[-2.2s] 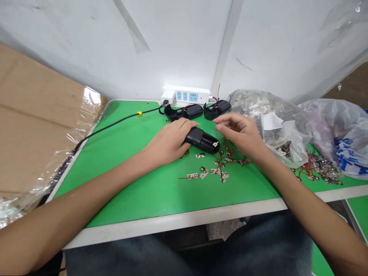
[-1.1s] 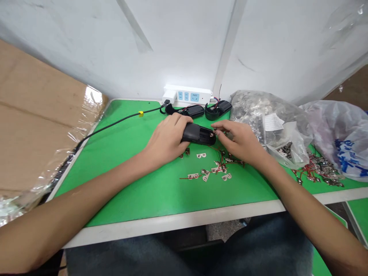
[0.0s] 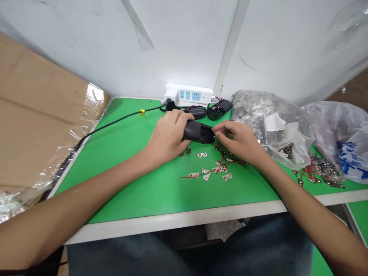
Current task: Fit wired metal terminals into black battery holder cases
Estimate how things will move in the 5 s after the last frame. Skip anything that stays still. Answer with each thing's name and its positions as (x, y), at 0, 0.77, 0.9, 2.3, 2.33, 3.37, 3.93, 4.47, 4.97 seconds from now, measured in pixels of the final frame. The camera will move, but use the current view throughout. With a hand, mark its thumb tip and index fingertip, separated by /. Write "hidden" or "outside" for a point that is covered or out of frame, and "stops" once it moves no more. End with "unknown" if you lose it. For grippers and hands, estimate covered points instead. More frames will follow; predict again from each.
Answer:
black battery holder case: (194, 130) (195, 132) (195, 132) (195, 132) (196, 132) (199, 129) (206, 109) (187, 113) (192, 112)
metal terminal with black wire: (214, 133) (215, 135) (215, 135) (215, 137) (215, 137) (221, 135) (223, 124) (206, 136) (203, 140)
left hand: (187, 136)/(194, 120) (186, 136)/(196, 120) (185, 136)/(196, 120) (188, 136)/(195, 120) (188, 136)/(195, 120) (190, 135)/(188, 106) (194, 132)/(188, 110) (207, 144)/(203, 134) (209, 150)/(200, 135)
right hand: (218, 134)/(213, 133) (218, 137)/(216, 137) (218, 139)/(216, 139) (216, 138)/(213, 132) (216, 138)/(213, 132) (217, 134)/(214, 131) (222, 123)/(224, 118) (208, 137)/(213, 132) (205, 146)/(206, 135)

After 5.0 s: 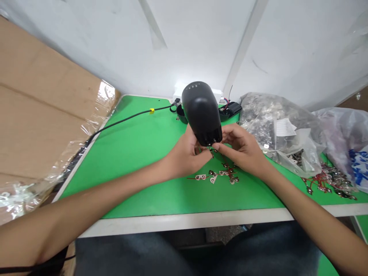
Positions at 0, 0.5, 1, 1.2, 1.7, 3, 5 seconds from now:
black battery holder case: (202, 113) (204, 119) (212, 121) (214, 122) (215, 124) (217, 125) (214, 126)
metal terminal with black wire: (213, 142) (216, 143) (213, 146) (212, 148) (212, 148) (212, 152) (210, 154)
left hand: (218, 153)/(210, 136) (208, 149)/(210, 142) (208, 154)/(214, 144) (208, 152)/(214, 140) (208, 152)/(207, 143) (209, 157)/(209, 143) (207, 158)/(210, 140)
right hand: (214, 148)/(215, 137) (218, 144)/(224, 140) (217, 149)/(222, 143) (216, 149)/(222, 144) (216, 149)/(218, 143) (211, 154)/(210, 147) (209, 154)/(209, 141)

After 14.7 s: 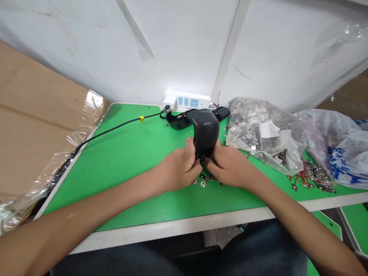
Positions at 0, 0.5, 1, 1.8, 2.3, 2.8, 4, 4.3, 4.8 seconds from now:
black battery holder case: (206, 133) (207, 134) (207, 134) (208, 134) (209, 134) (209, 135) (205, 134) (198, 131) (185, 121)
left hand: (199, 163)/(199, 151) (199, 162)/(200, 148) (199, 163)/(200, 151) (199, 164)/(201, 148) (199, 164)/(200, 148) (199, 164)/(201, 147) (199, 159)/(200, 145) (198, 147)/(200, 138) (194, 140)/(187, 127)
right hand: (206, 159)/(207, 149) (207, 159)/(208, 151) (207, 159)/(208, 150) (207, 158)/(209, 153) (208, 159)/(209, 153) (209, 159)/(209, 153) (206, 160)/(207, 152) (204, 155)/(210, 152) (219, 140)/(218, 140)

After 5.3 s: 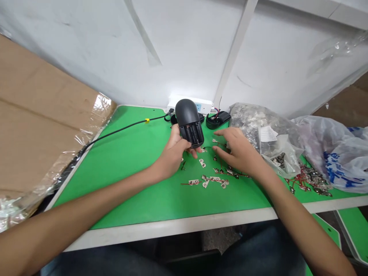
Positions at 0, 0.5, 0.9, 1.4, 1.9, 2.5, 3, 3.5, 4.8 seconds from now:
black battery holder case: (189, 123) (196, 128) (199, 131) (204, 135) (207, 136) (210, 151) (212, 159) (206, 142) (205, 141)
metal terminal with red wire: (215, 140) (215, 143) (214, 138) (216, 140) (210, 143) (210, 144) (206, 145) (208, 139) (210, 139)
left hand: (192, 144)/(190, 131) (199, 141)/(197, 132) (212, 155)/(201, 136) (209, 156)/(205, 142) (201, 153)/(201, 155) (204, 147)/(208, 156) (213, 158)/(211, 141) (206, 147)/(199, 135) (205, 146)/(198, 134)
right hand: (216, 147)/(213, 136) (219, 144)/(220, 145) (219, 140)/(220, 142) (219, 144)/(220, 139) (215, 151)/(214, 141) (217, 150)/(215, 138) (209, 149)/(206, 142) (215, 143)/(211, 137) (216, 142)/(214, 131)

